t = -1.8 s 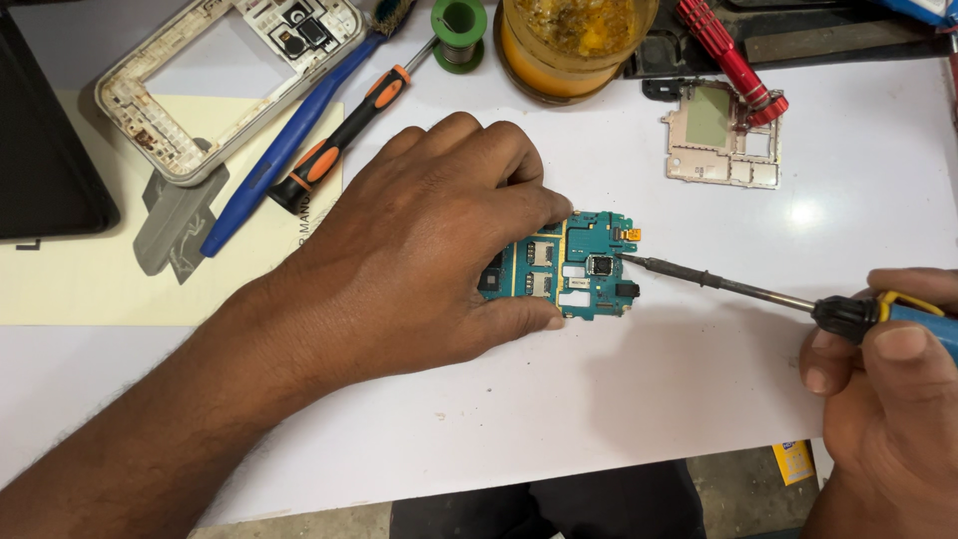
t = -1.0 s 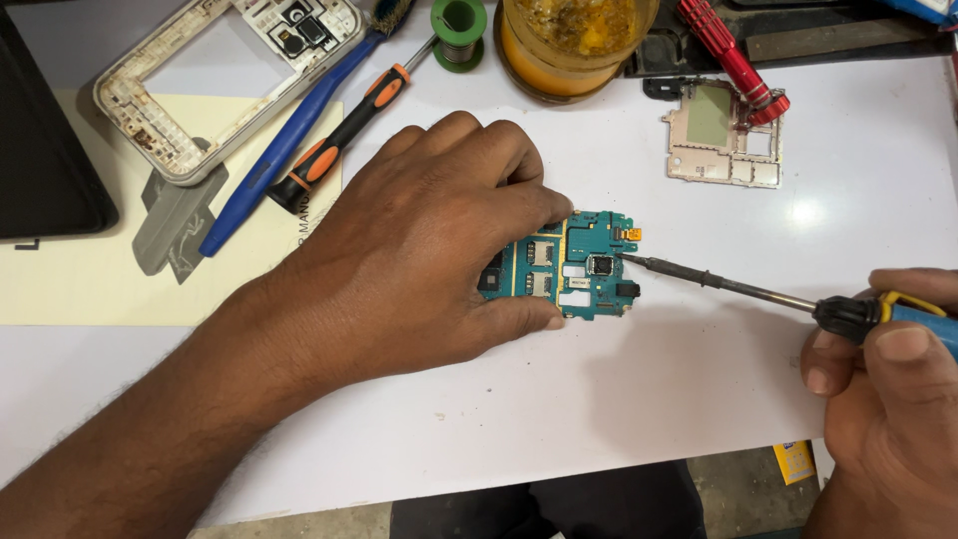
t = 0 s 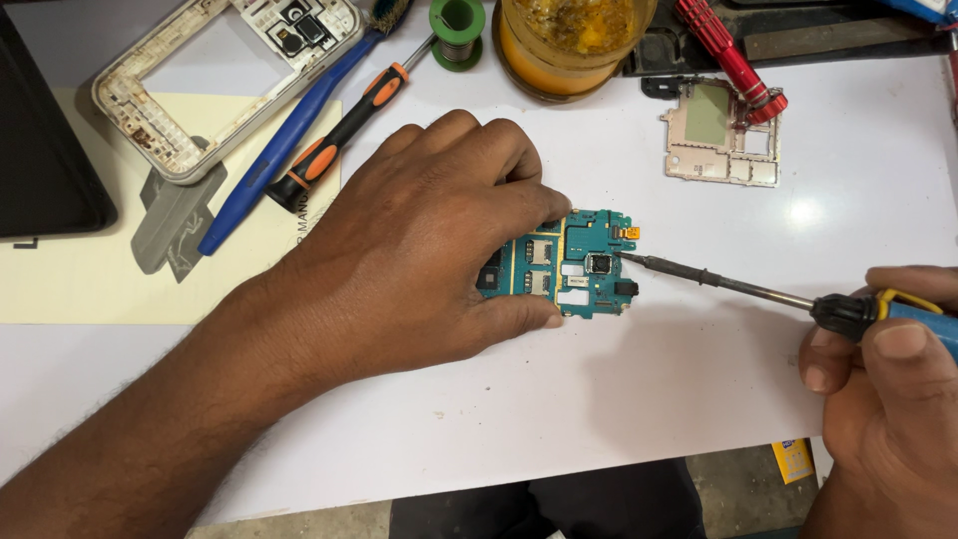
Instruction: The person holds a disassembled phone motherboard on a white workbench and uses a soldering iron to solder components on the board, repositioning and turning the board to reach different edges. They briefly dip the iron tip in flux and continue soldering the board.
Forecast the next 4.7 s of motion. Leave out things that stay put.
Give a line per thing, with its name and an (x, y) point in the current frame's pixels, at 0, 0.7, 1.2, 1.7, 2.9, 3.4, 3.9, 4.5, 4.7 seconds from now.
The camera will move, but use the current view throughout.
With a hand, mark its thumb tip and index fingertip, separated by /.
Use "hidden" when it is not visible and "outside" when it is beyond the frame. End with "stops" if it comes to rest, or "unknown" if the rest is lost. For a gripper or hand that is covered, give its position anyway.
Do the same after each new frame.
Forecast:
right hand: (888, 326)/(877, 309) (887, 325)/(877, 312) (891, 331)/(878, 314) (889, 328)/(876, 312) (890, 321)/(877, 311) (911, 318)/(880, 312) (907, 320)/(874, 314) (920, 306)/(860, 332) (921, 298)/(858, 336)

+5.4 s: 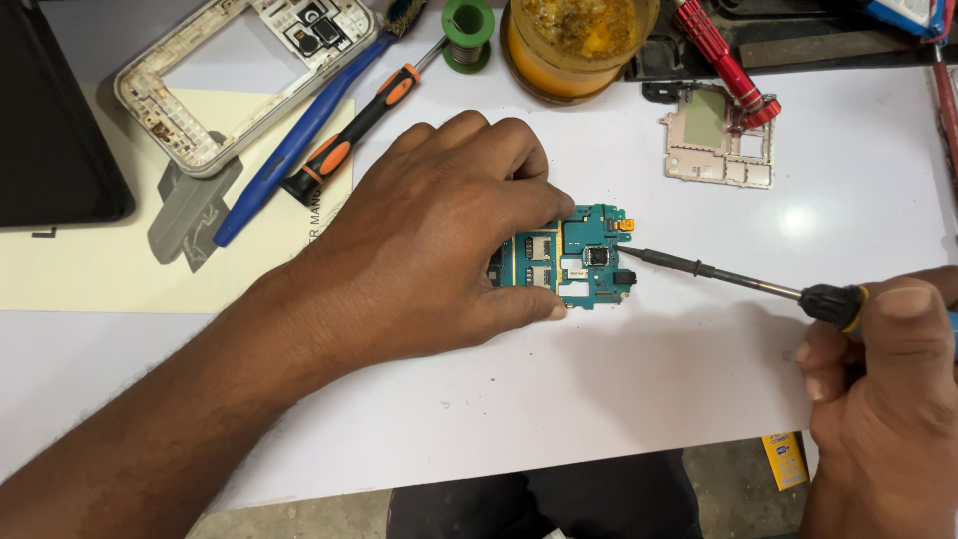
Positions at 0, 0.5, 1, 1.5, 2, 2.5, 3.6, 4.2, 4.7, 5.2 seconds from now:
teal phone motherboard: (537, 260) (535, 261) (534, 261) (536, 261) (534, 261) (533, 249) (536, 246) (532, 248) (531, 233) (528, 238)
blue and yellow soldering iron: (829, 304) (820, 316) (810, 339) (815, 342) (813, 345) (837, 313) (850, 254) (847, 243) (825, 272) (810, 282)
left hand: (551, 320)/(558, 228) (549, 321)/(556, 226) (547, 320)/(555, 222) (547, 321)/(555, 227) (545, 325)/(555, 218) (541, 296)/(551, 182) (498, 295)/(500, 192) (509, 311)/(502, 197) (493, 290)/(517, 152) (498, 314)/(524, 183)
right hand: (902, 286)/(867, 335) (859, 310)/(854, 328) (839, 331)/(845, 337) (847, 340)/(841, 346) (841, 338)/(838, 343) (902, 301)/(849, 305) (875, 249)/(872, 244) (857, 251)/(868, 233) (861, 289)/(846, 259) (850, 298)/(840, 276)

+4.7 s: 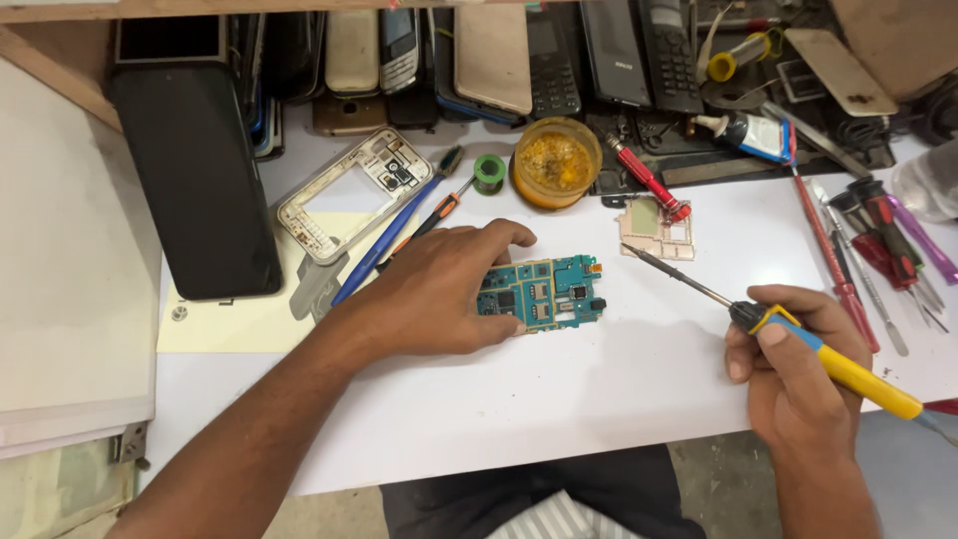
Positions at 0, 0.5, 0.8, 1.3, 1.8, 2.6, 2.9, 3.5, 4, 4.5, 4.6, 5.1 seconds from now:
blue and yellow soldering iron: (750, 317) (742, 325) (752, 326) (735, 336) (721, 353) (733, 365) (727, 362) (726, 360) (759, 375) (763, 385) (760, 384) (757, 378)
left hand: (510, 335)/(522, 241) (515, 352)/(528, 262) (519, 347)/(532, 263) (520, 329)/(525, 254) (523, 336)/(533, 262) (521, 336)/(532, 259) (522, 338)/(532, 261) (520, 336)/(532, 261) (528, 352)/(536, 265) stops
right hand: (774, 328)/(763, 307) (769, 335)/(763, 320) (756, 339)/(766, 327) (738, 337)/(750, 332) (723, 350)/(744, 335) (735, 353)/(755, 352) (724, 353)/(751, 347) (725, 350)/(750, 348) (776, 365)/(778, 362) (779, 382)/(771, 370) (778, 379)/(770, 370) (764, 373)/(761, 368)

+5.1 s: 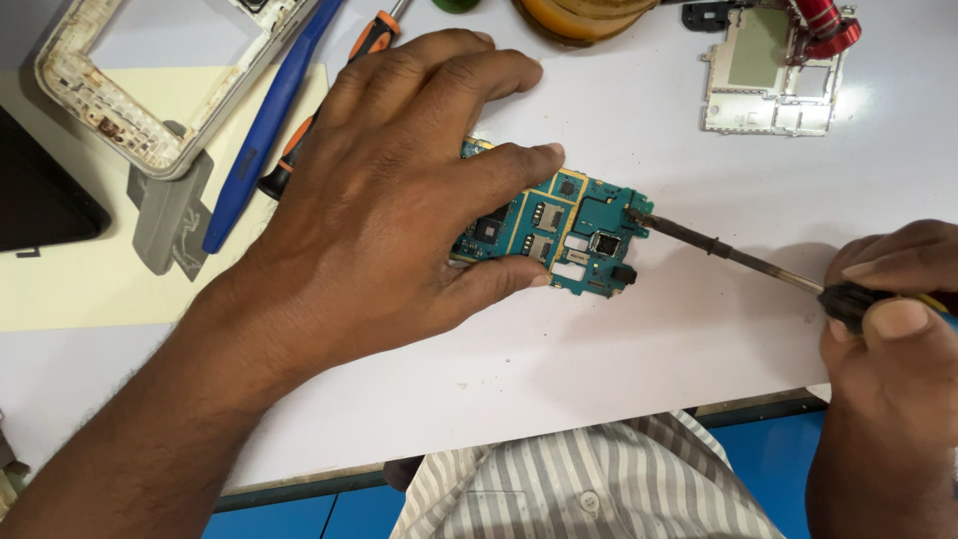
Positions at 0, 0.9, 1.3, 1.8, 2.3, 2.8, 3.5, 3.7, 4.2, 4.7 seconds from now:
teal phone motherboard: (539, 226) (541, 226) (541, 226) (541, 225) (540, 226) (547, 228) (602, 238) (600, 236) (643, 227) (681, 223)
blue and yellow soldering iron: (850, 304) (858, 308) (863, 307) (854, 322) (852, 340) outside outside outside outside outside
left hand: (533, 287)/(546, 166) (537, 286)/(545, 170) (534, 287)/(545, 169) (534, 287)/(542, 168) (534, 288)/(542, 167) (556, 280)/(514, 181) (612, 298)/(591, 186) (606, 304)/(592, 189) (648, 290)/(644, 195) (684, 284)/(685, 184)
right hand: (870, 305)/(858, 285) (898, 297)/(866, 283) (896, 300)/(872, 278) (872, 319)/(875, 289) (873, 339)/(868, 309) (951, 344)/outside outside outside outside outside

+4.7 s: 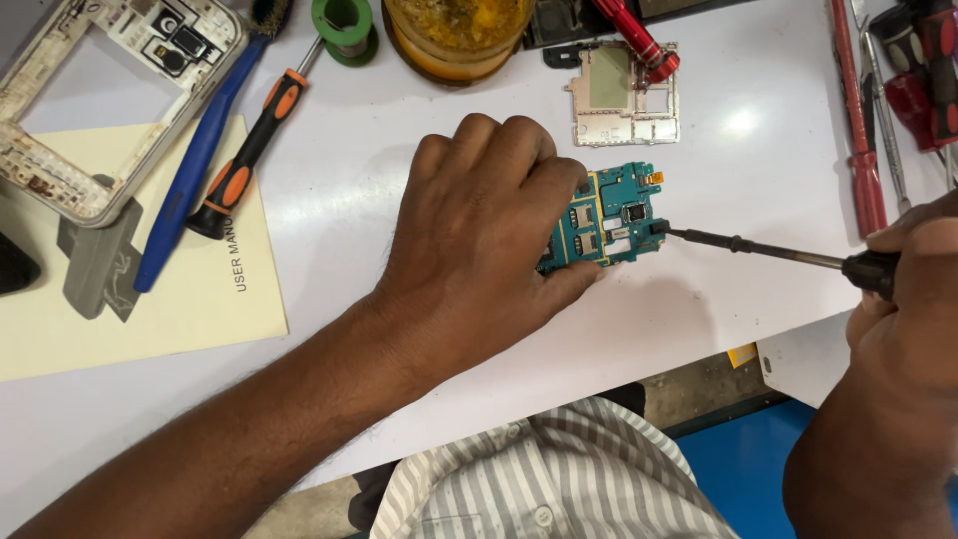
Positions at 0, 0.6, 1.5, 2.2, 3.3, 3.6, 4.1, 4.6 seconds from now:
teal phone motherboard: (578, 226) (578, 227) (578, 226) (571, 235) (476, 245) stops
blue and yellow soldering iron: (873, 271) (884, 271) (896, 275) (851, 304) (735, 276) (724, 273) (717, 269) (731, 235)
left hand: (591, 279)/(573, 192) (592, 282)/(573, 192) (590, 288)/(574, 193) (585, 280)/(559, 187) (495, 261)/(468, 253) (497, 260)/(474, 251) (494, 260)/(467, 255) (494, 260)/(460, 257)
right hand: (902, 238)/(890, 256) (913, 240)/(891, 262) (933, 240)/(899, 263) (890, 291)/(861, 278) (733, 261)/(766, 252) (717, 263)/(751, 249) (703, 258)/(739, 239) (740, 208)/(755, 222)

